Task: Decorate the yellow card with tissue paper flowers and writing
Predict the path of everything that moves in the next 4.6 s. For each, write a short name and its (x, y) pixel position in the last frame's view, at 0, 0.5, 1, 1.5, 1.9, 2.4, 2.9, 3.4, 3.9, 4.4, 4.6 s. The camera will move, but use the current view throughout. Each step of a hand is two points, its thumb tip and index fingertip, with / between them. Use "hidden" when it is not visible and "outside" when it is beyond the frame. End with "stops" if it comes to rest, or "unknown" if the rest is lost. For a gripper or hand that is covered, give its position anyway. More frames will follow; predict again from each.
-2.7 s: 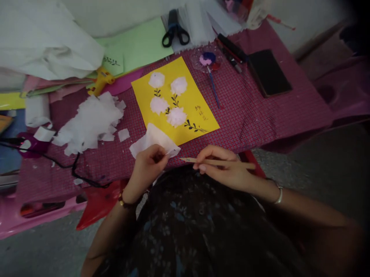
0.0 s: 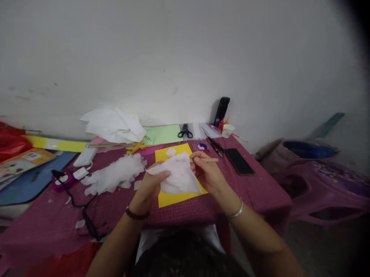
pale pink tissue sheet: (178, 174) (171, 166) (172, 161) (171, 166) (170, 169) (171, 169) stops
wooden craft stick tool: (207, 160) (197, 150) (190, 154) (187, 158) stops
left hand: (170, 170)/(173, 162) (168, 162)/(170, 157) (166, 162)/(165, 161) (171, 168)/(172, 165) (170, 165)/(172, 171) (171, 165)/(172, 169) (170, 165)/(171, 171) (170, 165)/(172, 168) (169, 165)/(172, 170) (170, 165)/(171, 172) (170, 166)/(170, 173)
right hand: (193, 158)/(192, 158) (185, 148)/(184, 149) (182, 154)/(182, 155) (179, 158)/(179, 158) (179, 159)/(179, 159) (179, 159)/(179, 160) (179, 159)/(179, 159) (180, 159)/(180, 159) (179, 160)/(180, 160) (180, 159)/(180, 159) (183, 156)/(183, 156)

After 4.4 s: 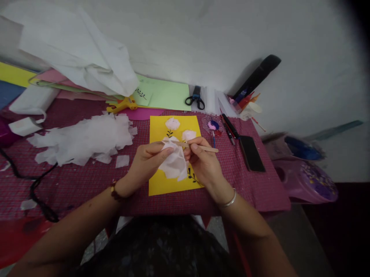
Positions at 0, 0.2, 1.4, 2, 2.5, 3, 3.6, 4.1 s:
wooden craft stick tool: (205, 148) (206, 144) (183, 149) (188, 143) (188, 146) stops
left hand: (173, 150)/(172, 160) (172, 150)/(170, 161) (172, 147)/(176, 152) (169, 160)/(172, 160) (166, 154)/(163, 156) (168, 150)/(164, 153) (166, 158)/(167, 161) (167, 153)/(167, 157)
right hand: (191, 145)/(191, 144) (197, 140)/(197, 140) (178, 157)/(181, 160) (180, 159)/(181, 150) (178, 152)/(183, 155) (175, 154)/(180, 157) stops

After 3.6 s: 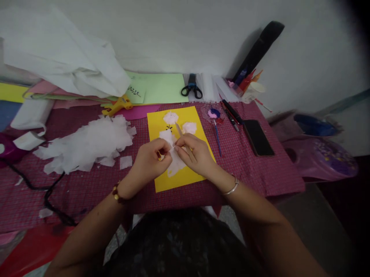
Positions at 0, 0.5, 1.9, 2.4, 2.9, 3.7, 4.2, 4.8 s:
left hand: (167, 155)/(168, 157) (168, 149)/(168, 153) (171, 148)/(166, 153) (169, 147)/(166, 154) (172, 149)/(168, 155) stops

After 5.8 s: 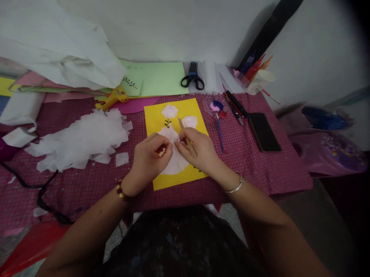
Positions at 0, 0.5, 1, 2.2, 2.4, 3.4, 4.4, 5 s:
wooden craft stick tool: (187, 136) (185, 138) (188, 137) (185, 142) (183, 143) (187, 140) stops
right hand: (177, 144)/(181, 144) (178, 145)/(180, 145) (179, 144)/(180, 143) (177, 145)/(178, 148) (176, 148)/(177, 151) (177, 142)/(181, 146) (174, 146)/(178, 148) (176, 143)/(179, 149)

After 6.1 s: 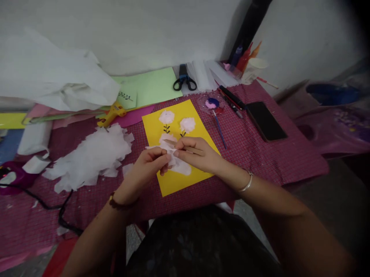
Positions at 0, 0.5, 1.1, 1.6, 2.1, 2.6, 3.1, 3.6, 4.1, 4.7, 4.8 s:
pale pink tissue sheet: (173, 158) (171, 153) (171, 156) (173, 150) (176, 150) (173, 148) (172, 147) (171, 147) (172, 150) stops
wooden craft stick tool: (184, 148) (182, 147) (182, 147) (188, 143) (191, 142) (190, 146) (192, 146) (188, 146) (185, 144) stops
left hand: (172, 157)/(168, 165) (175, 156)/(173, 160) (170, 158)/(164, 166) (177, 157)/(171, 155) (180, 158)/(171, 155) (173, 150)/(171, 154) (169, 148)/(165, 149) unknown
right hand: (175, 154)/(180, 156) (173, 152)/(179, 155) (173, 152)/(178, 155) (176, 147)/(181, 150) (178, 144)/(184, 147) (173, 153)/(180, 149) (178, 147)/(181, 148) (176, 149)/(179, 150) (178, 150)/(179, 149) (180, 152)/(178, 151) (180, 153)/(177, 151)

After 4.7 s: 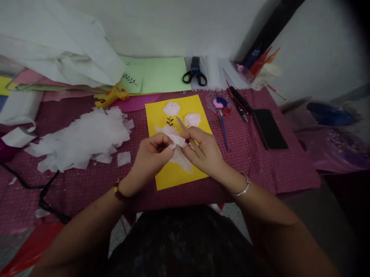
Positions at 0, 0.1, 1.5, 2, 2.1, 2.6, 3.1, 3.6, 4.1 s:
wooden craft stick tool: (189, 137) (189, 137) (197, 142) (195, 144) (195, 144) (194, 139) (196, 144) (192, 136) (191, 137)
left hand: (176, 149)/(170, 152) (176, 149)/(170, 151) (170, 147)/(170, 148) (177, 148)/(169, 147) (177, 145)/(169, 149) (181, 149)/(177, 159) (176, 141)/(175, 156) (182, 149)/(177, 161) (183, 154)/(179, 160)
right hand: (184, 147)/(183, 145) (183, 147)/(182, 145) (180, 142)/(185, 145) (179, 143)/(187, 146) (179, 145)/(185, 147) (182, 141)/(188, 147) stops

